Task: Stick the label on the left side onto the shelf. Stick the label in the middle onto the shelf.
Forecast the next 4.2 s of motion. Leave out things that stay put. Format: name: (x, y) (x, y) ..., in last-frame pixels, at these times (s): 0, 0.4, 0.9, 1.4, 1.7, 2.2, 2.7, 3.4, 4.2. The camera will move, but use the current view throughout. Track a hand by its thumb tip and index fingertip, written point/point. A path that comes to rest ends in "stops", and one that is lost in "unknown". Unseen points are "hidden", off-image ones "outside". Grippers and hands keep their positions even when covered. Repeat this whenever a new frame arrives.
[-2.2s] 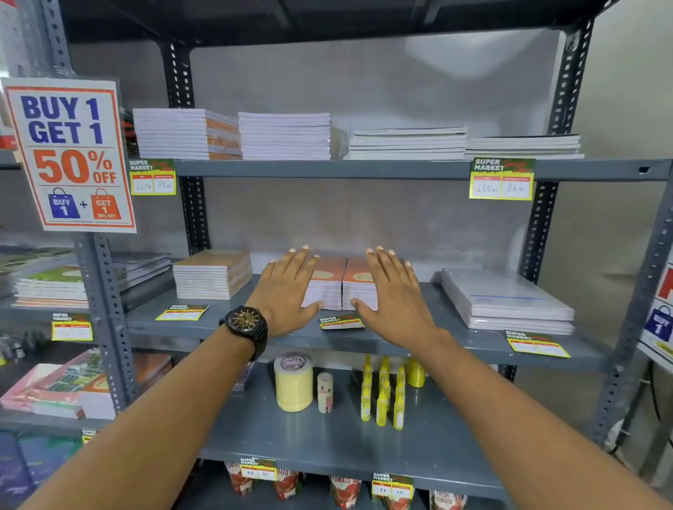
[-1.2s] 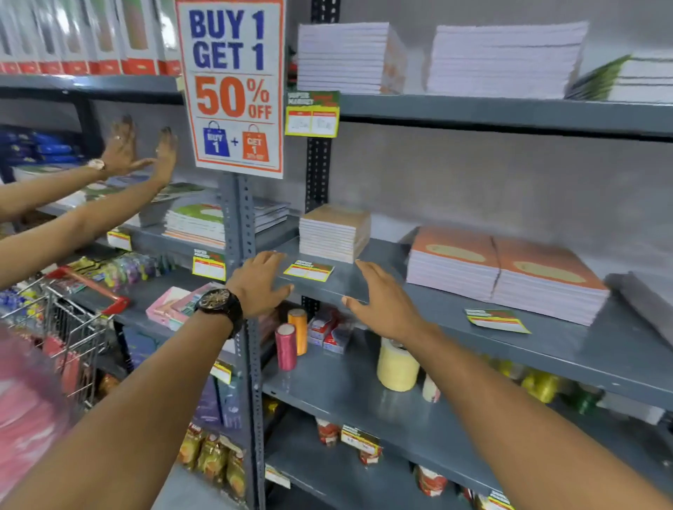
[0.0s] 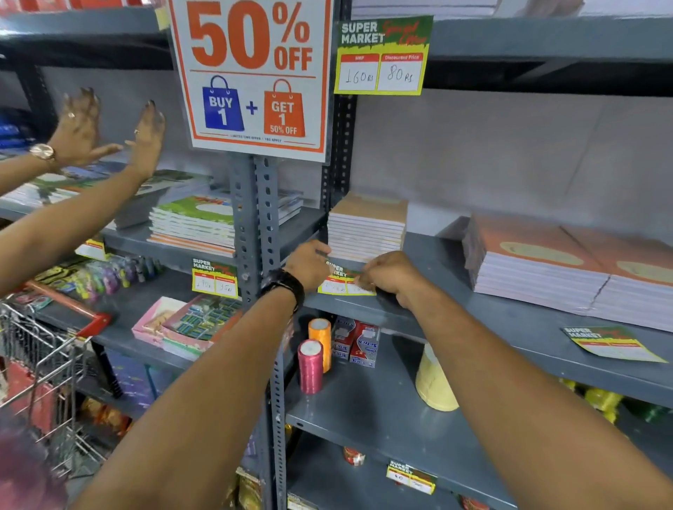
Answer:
green and yellow price label: (345, 282) (334, 286) (329, 323) (332, 318) (333, 315) (332, 313) (332, 313) (342, 317) (342, 317)
green and yellow price label: (612, 343) (612, 343) (612, 343) (612, 343) (612, 343) (612, 343) (612, 343) (601, 342) (631, 384)
left hand: (330, 269)/(330, 255) (318, 268)/(320, 264) (314, 307)/(313, 298) (317, 302)/(319, 295) (317, 298)/(318, 293) (338, 354)/(334, 315) (339, 362)/(338, 313) (566, 325)/(542, 315) (635, 374)/(631, 349)
right hand: (357, 286)/(363, 277) (347, 286)/(348, 274) (343, 311)/(340, 307) (350, 307)/(354, 307) (347, 306)/(354, 305) (352, 305)/(352, 306) (357, 308)/(353, 306) (632, 336)/(635, 318) (661, 383)/(661, 368)

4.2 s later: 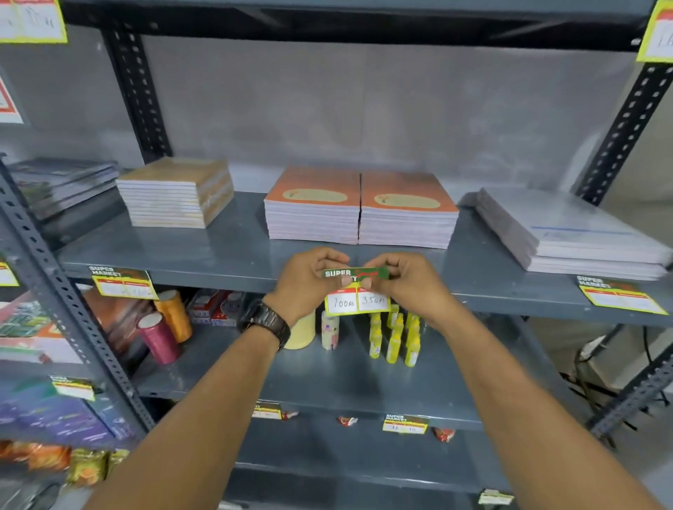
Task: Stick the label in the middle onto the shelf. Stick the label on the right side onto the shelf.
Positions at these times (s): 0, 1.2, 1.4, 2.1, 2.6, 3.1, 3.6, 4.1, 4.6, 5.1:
green and yellow price label: (356, 291) (356, 297) (355, 297) (374, 299) (352, 300) stops
green and yellow price label: (620, 294) (620, 294) (620, 294) (620, 294) (624, 297) (635, 298) (631, 295) (647, 328) (643, 335) (641, 331)
left hand: (349, 282)/(347, 263) (342, 288)/(345, 278) (336, 292)/(345, 277) (378, 294)/(382, 276) (569, 315)/(552, 285) (609, 294)/(600, 279) (600, 282)/(597, 266) (620, 314)/(620, 313) (614, 321)/(611, 321) (612, 313)/(605, 312)
right hand: (364, 286)/(365, 274) (366, 295)/(370, 285) (356, 292)/(368, 282) (500, 294)/(508, 283) (660, 303)/(667, 301) (628, 289)/(654, 290) (630, 286)/(629, 279) (642, 320)/(640, 312) (642, 328)/(644, 322) (634, 323)/(648, 321)

